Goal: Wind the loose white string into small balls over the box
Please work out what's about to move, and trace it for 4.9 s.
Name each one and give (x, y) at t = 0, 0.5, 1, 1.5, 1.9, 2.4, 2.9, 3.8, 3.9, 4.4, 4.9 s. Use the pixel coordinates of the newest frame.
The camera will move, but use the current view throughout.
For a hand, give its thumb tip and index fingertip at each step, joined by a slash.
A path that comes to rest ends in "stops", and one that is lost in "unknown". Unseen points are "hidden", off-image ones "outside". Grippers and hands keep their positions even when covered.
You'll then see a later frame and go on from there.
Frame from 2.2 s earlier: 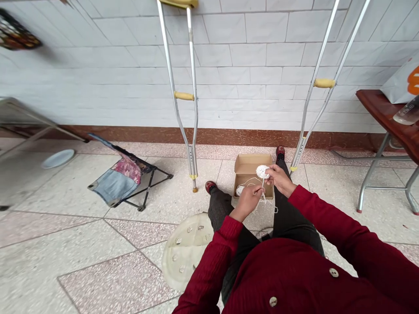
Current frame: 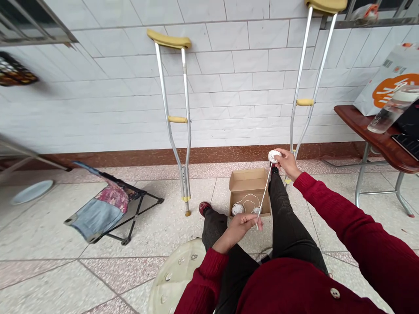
white string ball: (274, 156) (278, 151) (257, 166) (259, 170) (259, 180) (254, 211) (260, 205) (260, 224) (260, 212) (265, 181) (258, 179)
left hand: (259, 216)/(263, 227) (239, 222)/(243, 219) (258, 181)/(261, 185) (261, 200)/(265, 209) (242, 201)/(248, 206) (253, 213)/(254, 222) (259, 208)/(258, 219) (252, 208)/(251, 213) (253, 207)/(252, 212) (258, 203)/(262, 213) (260, 190)/(262, 195)
right hand: (273, 157)/(273, 151) (278, 151)/(277, 147) (257, 168)/(253, 159) (258, 170)/(257, 165) (259, 182)/(257, 176) (255, 209)/(250, 207) (261, 205)/(260, 200) (259, 222)/(257, 216) (258, 214)/(256, 208) (265, 183)/(263, 177) (260, 182)/(256, 173)

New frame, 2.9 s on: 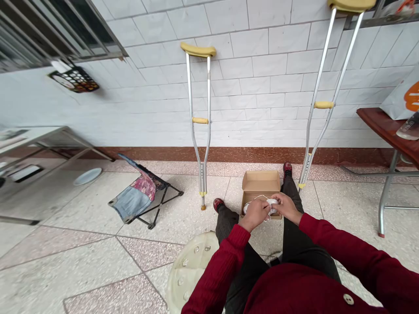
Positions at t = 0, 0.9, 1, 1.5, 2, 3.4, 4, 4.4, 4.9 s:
white string ball: (272, 205) (271, 223) (271, 212) (278, 182) (272, 179) (268, 192) (274, 193) (269, 228) (274, 183)
left hand: (270, 208)/(269, 218) (264, 206)/(263, 212) (265, 206)/(264, 211) (270, 202)/(274, 212) (273, 189)/(274, 194) (267, 198)/(269, 206) (273, 214)/(275, 222) (261, 205)/(262, 210) (271, 206)/(273, 215)
right hand: (273, 205)/(272, 199) (271, 221)/(269, 215) (269, 214)/(268, 207) (278, 183)/(276, 177) (273, 182)/(270, 173) (269, 197)/(263, 190) (275, 191)/(273, 188) (272, 226)/(266, 221) (274, 182)/(274, 181)

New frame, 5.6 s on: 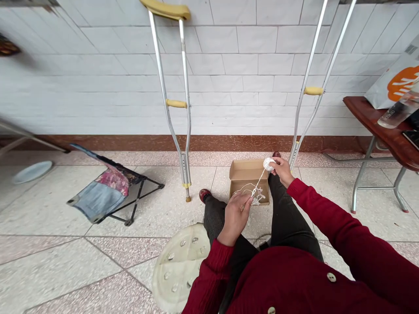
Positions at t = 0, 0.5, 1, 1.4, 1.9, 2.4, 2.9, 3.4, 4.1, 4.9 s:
white string ball: (269, 164) (263, 153) (264, 149) (273, 144) (299, 125) (267, 141) (267, 143) (267, 151) (262, 199) (261, 201)
left hand: (252, 198)/(255, 198) (246, 181)/(248, 177) (264, 189)/(266, 183) (252, 197)/(253, 207) (218, 198)/(220, 201) (262, 169)/(264, 163) (272, 175)/(277, 182) (267, 190)/(273, 196) (255, 187)/(256, 195) (257, 196)/(259, 199)
right hand: (269, 163)/(269, 160) (263, 154)/(263, 146) (266, 149)/(266, 146) (275, 144)/(276, 142) (301, 124)/(302, 123) (268, 141)/(267, 135) (267, 145)/(266, 138) (267, 153)/(266, 146) (263, 198)/(260, 194) (264, 200)/(262, 194)

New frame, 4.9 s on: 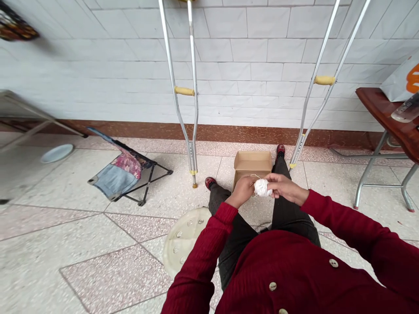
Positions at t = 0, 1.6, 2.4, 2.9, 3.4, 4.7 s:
white string ball: (263, 188) (265, 181) (268, 170) (266, 202) (265, 174) (298, 144)
left hand: (259, 184)/(261, 187) (264, 185)/(263, 192) (261, 194)/(261, 206) (259, 184)/(257, 190) (265, 184)/(268, 189) (235, 176)/(237, 174)
right hand: (265, 187)/(263, 182) (264, 182)/(267, 179) (270, 170)/(269, 165) (266, 200)/(266, 198) (266, 173)/(267, 172) (300, 144)/(299, 139)

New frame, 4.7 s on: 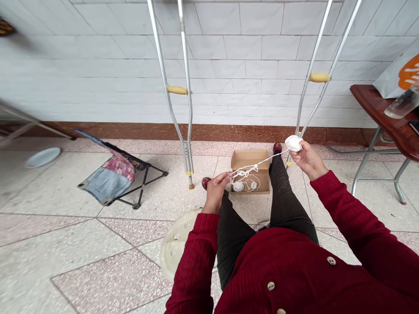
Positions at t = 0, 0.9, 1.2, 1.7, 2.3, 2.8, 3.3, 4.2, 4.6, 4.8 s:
white string ball: (294, 143) (299, 131) (295, 127) (305, 131) (306, 127) (280, 127) (290, 133) (279, 126) (272, 131) (273, 136)
left hand: (232, 176)/(233, 174) (234, 176)/(237, 178) (248, 189)/(248, 196) (228, 182)/(232, 174) (238, 200)/(242, 195) (271, 172)/(269, 161) (263, 176)/(263, 182) (254, 168)/(256, 162) (277, 166)/(279, 174) (271, 174)/(273, 183)
right hand: (296, 142)/(295, 138) (301, 128)/(302, 127) (300, 122)/(301, 122) (307, 126)/(309, 126) (307, 122)/(309, 123) (284, 123)/(280, 119) (292, 131)/(288, 125) (283, 125)/(278, 117) (276, 132)/(271, 122) (276, 135)/(271, 130)

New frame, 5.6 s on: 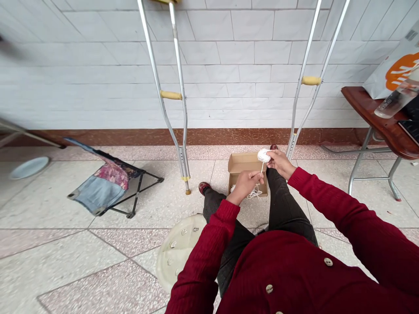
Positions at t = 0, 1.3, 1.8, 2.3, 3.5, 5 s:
white string ball: (264, 155) (260, 193) (265, 160) (257, 171) (265, 162) (263, 163)
left hand: (264, 175)/(264, 185) (254, 179)/(255, 183) (260, 185)/(262, 188) (253, 182)/(255, 184) (251, 175)/(253, 167) (237, 169)/(239, 167)
right hand: (265, 153)/(268, 153) (260, 188)/(260, 185) (265, 157)/(270, 156) (260, 170)/(256, 166) (267, 167)/(263, 157) (263, 168)/(261, 156)

